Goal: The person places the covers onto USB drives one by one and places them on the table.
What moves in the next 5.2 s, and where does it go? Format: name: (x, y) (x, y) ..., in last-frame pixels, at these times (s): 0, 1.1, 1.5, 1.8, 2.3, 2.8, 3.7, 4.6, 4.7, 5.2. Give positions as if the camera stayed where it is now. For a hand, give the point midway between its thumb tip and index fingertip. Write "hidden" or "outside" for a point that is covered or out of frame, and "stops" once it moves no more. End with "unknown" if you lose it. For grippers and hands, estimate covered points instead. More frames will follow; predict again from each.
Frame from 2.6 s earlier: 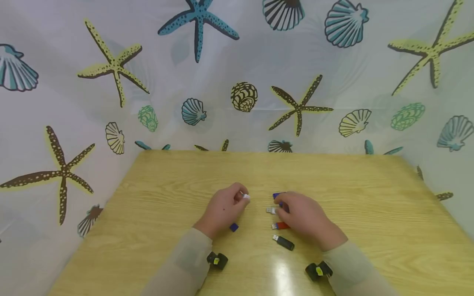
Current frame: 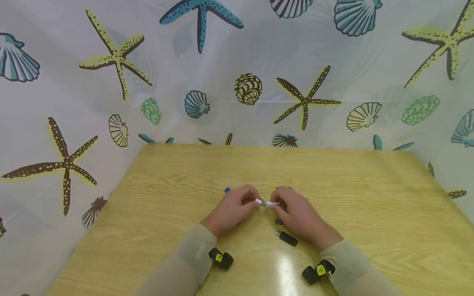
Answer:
white USB cap: (258, 201) (259, 199) (260, 197) (261, 198) (261, 200) (262, 199) (267, 205) (267, 209) stops
left hand: (261, 199) (261, 199) (261, 198) (262, 199) (262, 201) (264, 200) (253, 191) (240, 184) (239, 184) (236, 195)

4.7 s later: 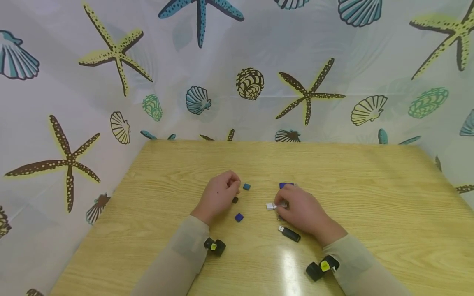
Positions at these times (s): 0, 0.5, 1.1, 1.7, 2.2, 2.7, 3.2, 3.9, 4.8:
black USB cap: (236, 200) (235, 199) (235, 198) (236, 191) (238, 189) (238, 190) (240, 191) (245, 193) (254, 199)
black USB drive: (291, 234) (291, 234) (291, 234) (291, 234) (291, 234) (291, 234) (290, 235) (283, 228) (275, 207)
left hand: (241, 181) (238, 191) (235, 197) (239, 190) (241, 189) (243, 189) (245, 190) (250, 192) (261, 196)
right hand: (277, 204) (280, 194) (280, 194) (276, 202) (285, 217) (287, 227) (286, 229) (283, 225) (275, 205)

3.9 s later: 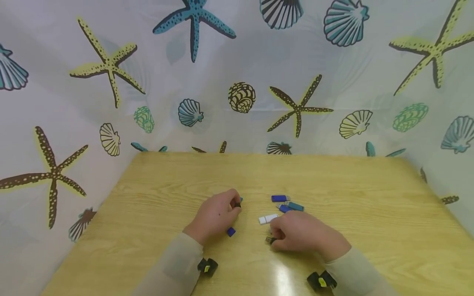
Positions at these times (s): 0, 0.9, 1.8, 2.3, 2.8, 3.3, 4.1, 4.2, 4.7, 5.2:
black USB cap: (237, 205) (246, 211) (253, 213) (254, 212) (255, 214) (257, 216) (268, 207) (268, 209) (269, 223) (268, 226)
black USB drive: (276, 241) (268, 219) (264, 216) (263, 215) (264, 215) (264, 216) (276, 208) (276, 210) (275, 220) (274, 222)
left hand: (242, 204) (253, 208) (260, 211) (259, 210) (259, 215) (262, 216) (251, 207) (251, 207) (244, 202) (222, 205)
right hand: (276, 238) (267, 217) (262, 214) (261, 214) (261, 216) (262, 216) (271, 203) (270, 206) (270, 217) (273, 212)

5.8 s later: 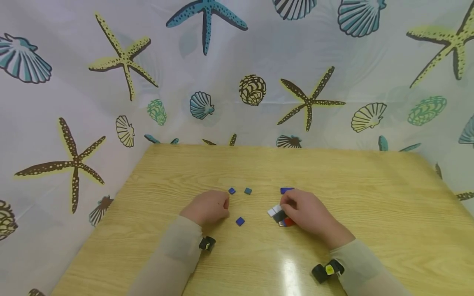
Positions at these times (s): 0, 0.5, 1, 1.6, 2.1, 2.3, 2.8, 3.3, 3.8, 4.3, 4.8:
red USB cap: hidden hidden (234, 198) (238, 196) (244, 198) (246, 197) (255, 205) (259, 208) (263, 209) (265, 208) (269, 214)
red USB drive: (290, 222) (290, 222) (289, 223) (289, 223) (288, 222) (283, 216) (276, 212) (274, 212) (273, 211) (273, 210) (276, 213)
left hand: (228, 209) (231, 202) (237, 197) (241, 196) (247, 197) (249, 197) (256, 205) (261, 208) (264, 210) (266, 210) (263, 205)
right hand: (281, 204) (283, 205) (285, 216) (288, 219) (286, 219) (281, 215) (275, 211) stops

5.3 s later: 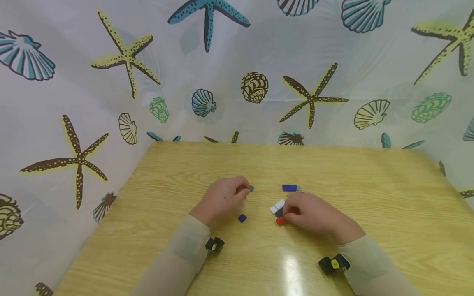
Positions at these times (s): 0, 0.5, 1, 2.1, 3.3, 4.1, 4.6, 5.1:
dark blue USB cap: (242, 218) (242, 218) (244, 217) (248, 202) (251, 204) (253, 205) (257, 200) (259, 200)
dark blue USB drive: (290, 187) (290, 187) (290, 187) (289, 189) (299, 197) (298, 199) (279, 197) (275, 200)
left hand: (250, 189) (247, 197) (246, 214) (252, 203) (255, 204) (257, 205) (262, 200) (263, 199)
right hand: (284, 214) (287, 206) (289, 198) (289, 189) (294, 197) (297, 195) (279, 198) (275, 199)

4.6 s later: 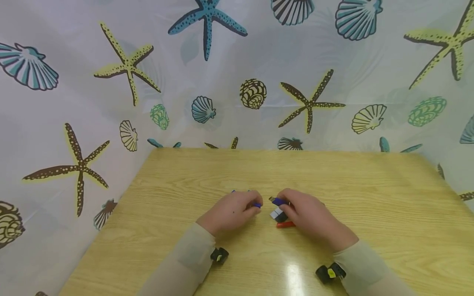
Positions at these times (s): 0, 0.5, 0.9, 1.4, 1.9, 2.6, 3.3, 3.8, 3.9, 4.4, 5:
dark blue USB cap: (257, 205) (259, 204) (261, 206) (263, 207) (264, 207) (266, 210) (267, 211) (285, 200) stops
dark blue USB drive: (278, 201) (274, 204) (273, 210) (272, 211) (272, 209) (273, 212) (273, 214) (292, 204) stops
right hand: (278, 202) (274, 204) (271, 209) (270, 208) (272, 208) (271, 211) (274, 213) (287, 201) stops

